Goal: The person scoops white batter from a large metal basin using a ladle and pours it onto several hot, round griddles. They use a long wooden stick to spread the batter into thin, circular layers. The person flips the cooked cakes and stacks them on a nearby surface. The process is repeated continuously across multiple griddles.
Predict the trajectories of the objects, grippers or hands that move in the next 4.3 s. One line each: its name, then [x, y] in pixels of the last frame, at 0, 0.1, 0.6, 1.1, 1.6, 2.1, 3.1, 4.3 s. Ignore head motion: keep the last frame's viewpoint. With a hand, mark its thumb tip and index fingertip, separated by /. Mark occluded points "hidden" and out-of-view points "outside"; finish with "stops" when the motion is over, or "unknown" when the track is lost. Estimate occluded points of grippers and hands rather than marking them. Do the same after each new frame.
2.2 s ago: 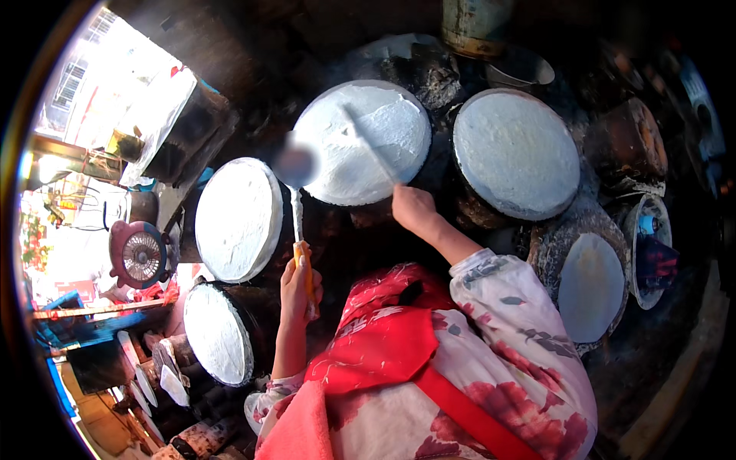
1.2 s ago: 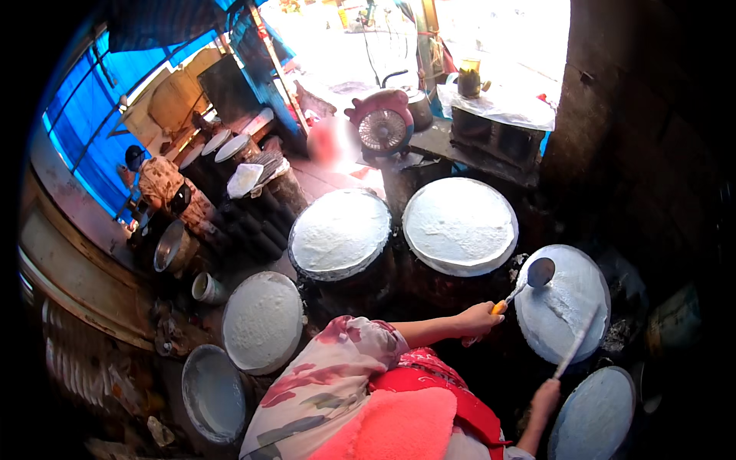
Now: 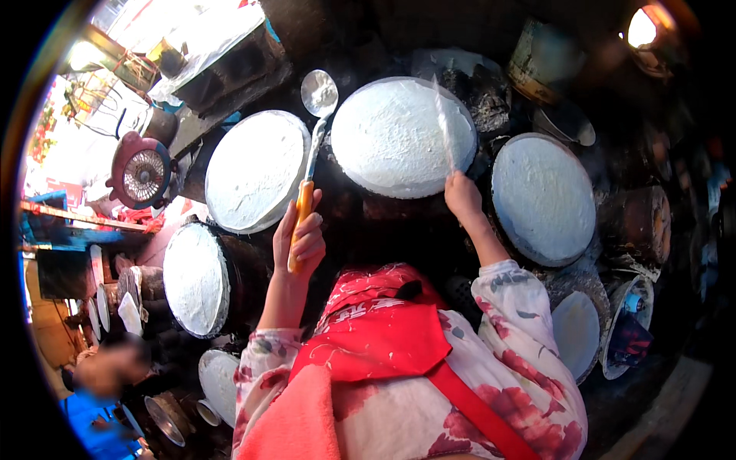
metal ladle with orange handle: [309, 170] [311, 175] [210, 244] [188, 308] [189, 355] [177, 349] [376, 264] outside
long flat spreading stick: [444, 129] [410, 156] [412, 172] [440, 137] [238, 234] [211, 96] [602, 385] [339, 392]
thin round white pancake: [256, 170] [256, 170] [256, 170] [256, 170] [256, 170] [221, 123] [559, 341] hidden
left hand: [292, 205]/[318, 194] [290, 206]/[317, 193] [206, 277]/[219, 256] [192, 332]/[199, 313] [198, 377]/[201, 361] [186, 368]/[190, 354] [346, 289]/[368, 287] outside
right hand: [442, 180]/[447, 185] [426, 201]/[433, 203] [433, 192]/[440, 195] [444, 182]/[454, 184] [284, 207]/[280, 206] [250, 122]/[258, 119] [572, 381]/[572, 381] [373, 371]/[373, 365]

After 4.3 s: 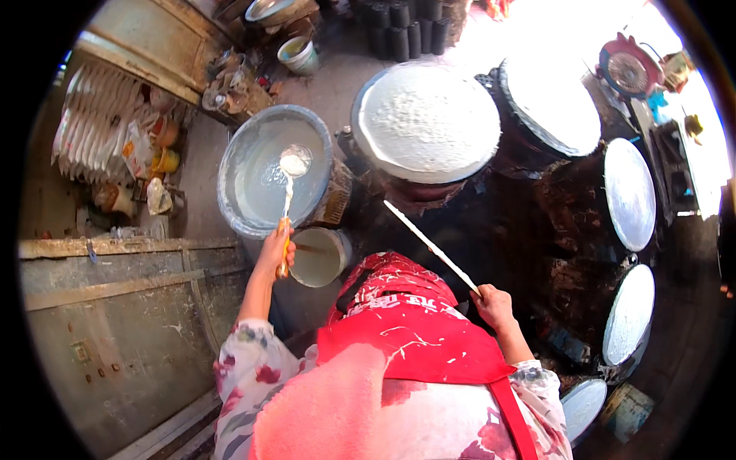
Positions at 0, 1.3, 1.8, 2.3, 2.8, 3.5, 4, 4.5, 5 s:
metal ladle with orange handle: [286, 209] [179, 200] [212, 190] [107, 157] [220, 150] [641, 138] [681, 225] [645, 212] [641, 183]
long flat spreading stick: [432, 247] [379, 198] [400, 202] [379, 187] [424, 180] [612, 212] [619, 267] [632, 244] [639, 235]
left hand: [286, 225]/[293, 232] [177, 243]/[193, 236] [223, 209]/[234, 208] [115, 184]/[127, 167] [227, 170]/[237, 171] [624, 122]/[634, 155] [678, 215]/[673, 231] [632, 216]/[635, 205] [628, 187]/[634, 175]
right hand: [475, 294]/[480, 294] [420, 256]/[425, 255] [436, 260]/[441, 262] [417, 244]/[423, 244] [447, 242]/[451, 246] [594, 255]/[586, 261] [604, 281]/[597, 278] [607, 251]/[603, 254] [615, 243]/[612, 246]

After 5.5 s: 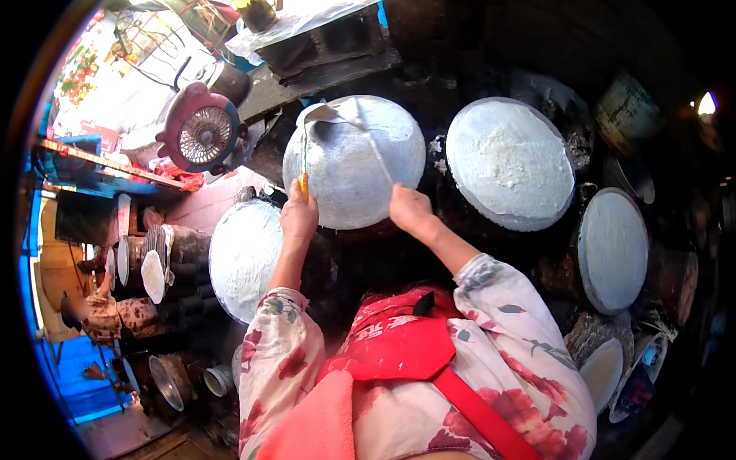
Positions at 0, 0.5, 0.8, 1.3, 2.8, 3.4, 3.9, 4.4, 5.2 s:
metal ladle with orange handle: [304, 167] [284, 198] [283, 215] [279, 242] [328, 276] [284, 272] [284, 276] [302, 262] [305, 267]
long flat spreading stick: [376, 149] [376, 143] [353, 157] [368, 126] [402, 203] [340, 240] [392, 198] [391, 206] [418, 155]
left hand: [313, 196]/[293, 178] [300, 228]/[283, 212] [299, 243]/[285, 230] [297, 269]/[291, 262] [344, 318]/[333, 301] [306, 310]/[299, 294] [297, 308]/[298, 293] [309, 293]/[314, 281] [313, 298]/[318, 286]
right hand: [401, 199]/[401, 195] [408, 174]/[410, 175] [400, 180]/[400, 180] [403, 149]/[403, 151] [442, 241]/[445, 243] [377, 270]/[385, 274] [426, 239]/[429, 250] [428, 235]/[437, 241] [433, 199]/[437, 207]

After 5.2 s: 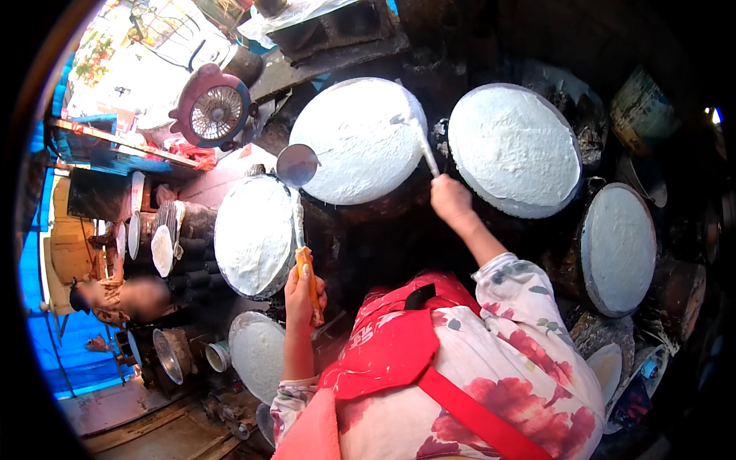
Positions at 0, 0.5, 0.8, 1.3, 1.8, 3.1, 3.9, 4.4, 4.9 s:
metal ladle with orange handle: [300, 236] [306, 228] [303, 217] [319, 204] [273, 228] [248, 412] [226, 321] [384, 301] [420, 335]
long flat spreading stick: [421, 136] [375, 157] [367, 151] [349, 172] [365, 116] [260, 309] [339, 215] [641, 436] [595, 428]
thin round white pancake: [254, 236] [254, 236] [254, 236] [254, 236] [254, 236] [254, 236] [391, 288] [595, 384] [589, 396]
left hand: [305, 266]/[312, 256] [307, 252]/[316, 246] [308, 240]/[314, 235] [336, 226]/[336, 224] [268, 260]/[287, 238] [258, 427]/[258, 414] [226, 346]/[237, 335] [347, 320]/[375, 320] [391, 353]/[419, 350]
right hand: [434, 180]/[438, 188] [404, 181]/[406, 183] [403, 172]/[404, 174] [369, 213]/[377, 219] [397, 160]/[402, 166] [285, 265]/[284, 263] [410, 300]/[417, 289] [603, 431]/[602, 428] [565, 429]/[560, 433]

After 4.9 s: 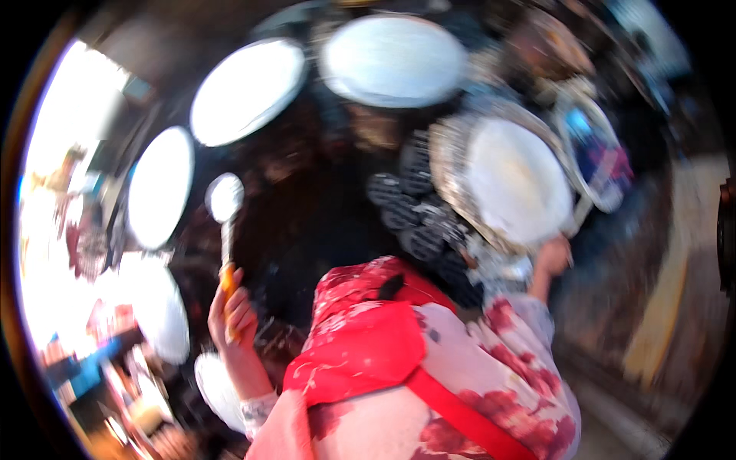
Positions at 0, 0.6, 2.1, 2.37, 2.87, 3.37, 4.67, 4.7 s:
metal ladle with orange handle: [227, 256] [176, 332] [172, 359] [183, 367] [199, 380] [206, 392] [196, 385] [193, 386]
long flat spreading stick: [583, 207] [214, 235] [146, 289] [144, 291] [151, 319] [166, 330] [181, 332] [184, 339]
left hand: [220, 288]/[238, 269] [190, 342]/[193, 331] [187, 353]/[179, 364] [198, 362]/[191, 374] [217, 377]/[214, 385] [219, 384]/[220, 387] [223, 386]/[209, 392] [221, 389]/[207, 395]
right hand: [553, 237]/[555, 244] [263, 251]/[265, 247] [165, 277]/[170, 275] [160, 279]/[164, 277] [160, 286]/[162, 285] [165, 285]/[166, 283] [204, 310]/[212, 305] [207, 321]/[215, 316]

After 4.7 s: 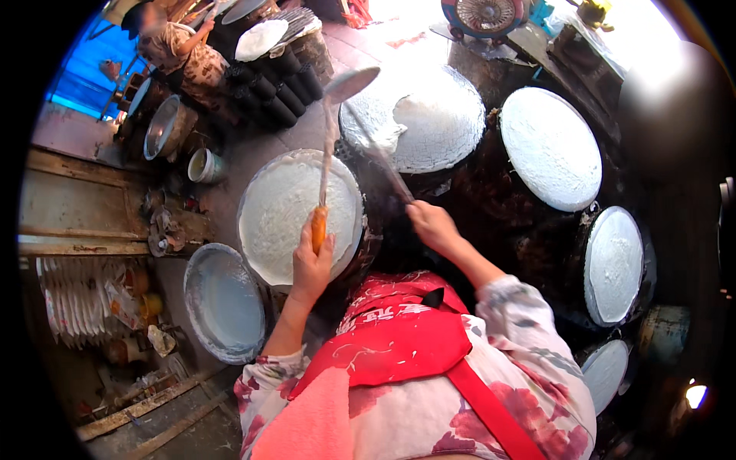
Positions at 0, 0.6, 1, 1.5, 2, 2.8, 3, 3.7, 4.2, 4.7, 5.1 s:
metal ladle with orange handle: [324, 184] [304, 198] [315, 192] [332, 186] [338, 184] [353, 182] [347, 183] [347, 165] [358, 171] [342, 162] [290, 162]
long flat spreading stick: [379, 155] [435, 165] [456, 162] [435, 172] [448, 90] [410, 128] [463, 96] [479, 134] [404, 145] [394, 118] [389, 153]
left hand: [330, 238]/[316, 210] [309, 238]/[314, 228] [313, 228]/[321, 219] [327, 218]/[337, 211] [335, 219]/[342, 213] [348, 210]/[357, 209] [344, 210]/[352, 209] [349, 193]/[350, 191] [359, 195]/[364, 195] [328, 188]/[352, 179] [286, 201]/[306, 181]
right hand: [411, 207]/[414, 213] [441, 221]/[437, 230] [464, 220]/[459, 231] [473, 220]/[476, 227] [465, 122]/[465, 132] [446, 172]/[447, 173] [479, 134]/[478, 137] [489, 183]/[491, 185] [421, 199]/[426, 203] [421, 165]/[422, 165] [442, 180]/[443, 180]

